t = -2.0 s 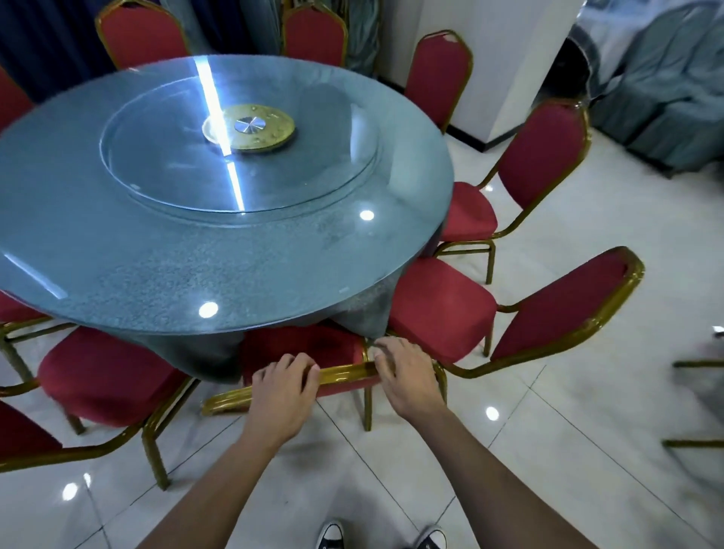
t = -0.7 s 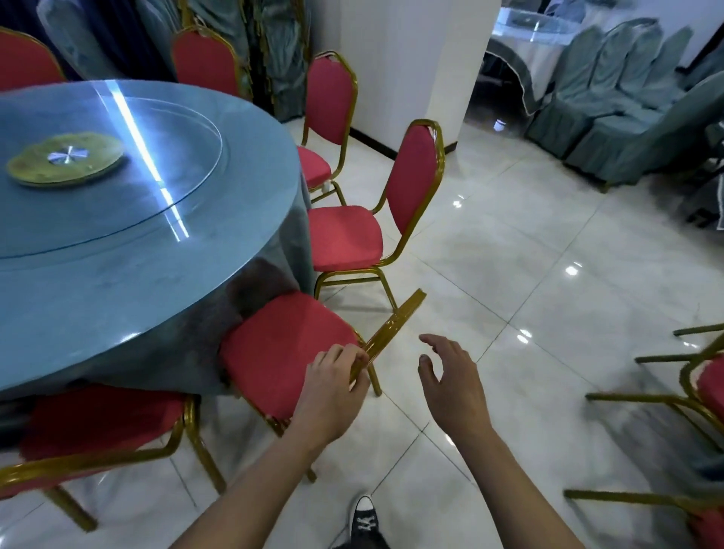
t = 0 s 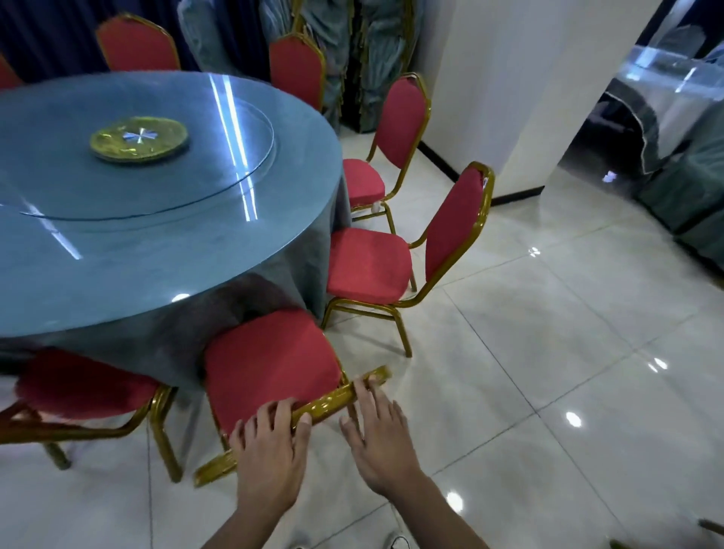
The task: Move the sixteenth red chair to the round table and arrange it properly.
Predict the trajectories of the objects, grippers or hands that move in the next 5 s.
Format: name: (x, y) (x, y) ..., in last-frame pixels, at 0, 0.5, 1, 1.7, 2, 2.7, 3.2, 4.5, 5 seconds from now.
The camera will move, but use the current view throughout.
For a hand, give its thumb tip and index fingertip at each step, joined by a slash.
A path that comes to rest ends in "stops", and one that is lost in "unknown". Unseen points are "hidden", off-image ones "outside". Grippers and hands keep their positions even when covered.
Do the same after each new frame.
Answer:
red chair with gold frame: (283, 391) (279, 365) (272, 340) (285, 353) (278, 333) (272, 338) (279, 358) stops
red chair with gold frame: (413, 249) (413, 249) (413, 249) (413, 249) (413, 249) (413, 249) (413, 249) (419, 239) (404, 226)
left hand: (302, 419)/(295, 408) (304, 372)/(296, 362) (296, 312)/(290, 309) (286, 326)/(277, 319) (287, 292)/(276, 287) (354, 265)/(352, 258) (454, 223)/(451, 216) (485, 185)/(475, 200) (455, 179)/(447, 190)
right hand: (342, 414)/(357, 375) (346, 375)/(359, 334) (327, 315)/(339, 282) (346, 324)/(343, 306) (340, 291)/(337, 271) (392, 269)/(385, 246) (480, 211)/(476, 196) (482, 158)/(487, 171) (458, 150)/(463, 160)

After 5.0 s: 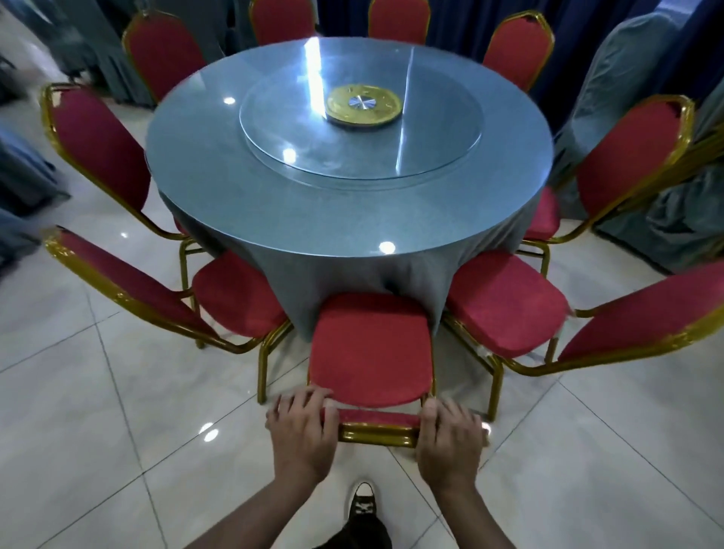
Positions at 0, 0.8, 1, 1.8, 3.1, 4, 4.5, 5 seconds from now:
red chair with gold frame: (373, 379) (385, 331) (383, 328) (372, 347) stops
left hand: (327, 400)/(334, 401) (372, 321)/(373, 324) (384, 317)/(391, 321) (698, 309)/(681, 312) (690, 231)/(653, 231) (715, 174)/(704, 174) (719, 135)/(696, 132) (682, 126)/(660, 127)
right hand: (434, 399)/(424, 422) (452, 302)/(446, 326) (456, 313)/(456, 330) outside (708, 210)/(675, 206) (709, 170)/(697, 162) (711, 125)/(707, 106) (679, 95)/(664, 87)

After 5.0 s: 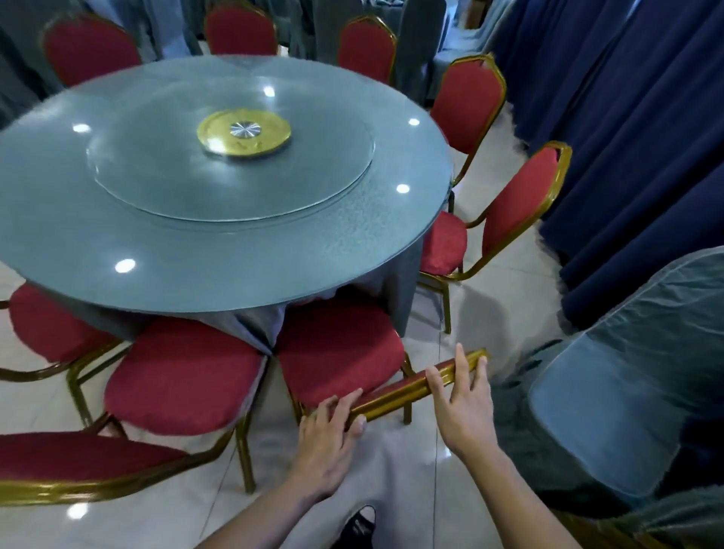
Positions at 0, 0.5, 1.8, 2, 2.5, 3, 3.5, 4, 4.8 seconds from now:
left hand: (360, 414)/(360, 387) (409, 388)/(400, 373) (517, 285)/(491, 288) (522, 256)/(505, 265) (574, 185)/(555, 177) (561, 187)/(551, 171) (572, 171)/(552, 173) (561, 115)/(552, 117) (529, 61)/(524, 61)
right hand: (434, 370)/(462, 344) (479, 344)/(487, 316) (535, 221)/(531, 204) (546, 200)/(542, 183) (566, 151)/(559, 146) (565, 143)/(550, 148) (557, 149)/(547, 151) (559, 109)/(550, 106) (532, 55)/(525, 52)

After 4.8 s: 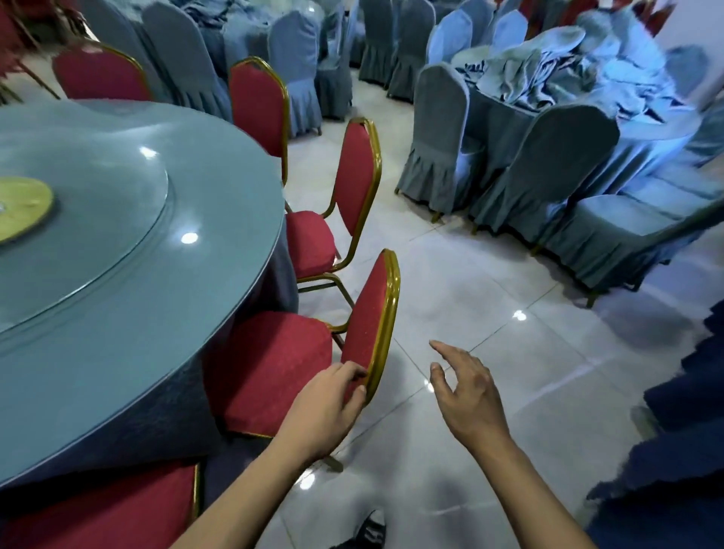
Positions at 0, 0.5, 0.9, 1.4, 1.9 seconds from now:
left hand: (365, 385)/(370, 372) (410, 265)/(405, 253) (402, 248)/(384, 235) (394, 252)/(385, 276) (381, 241)/(364, 266)
right hand: (434, 365)/(432, 341) (457, 245)/(451, 230) (419, 187)/(411, 177) (378, 137)/(383, 133) (376, 157)/(377, 130)

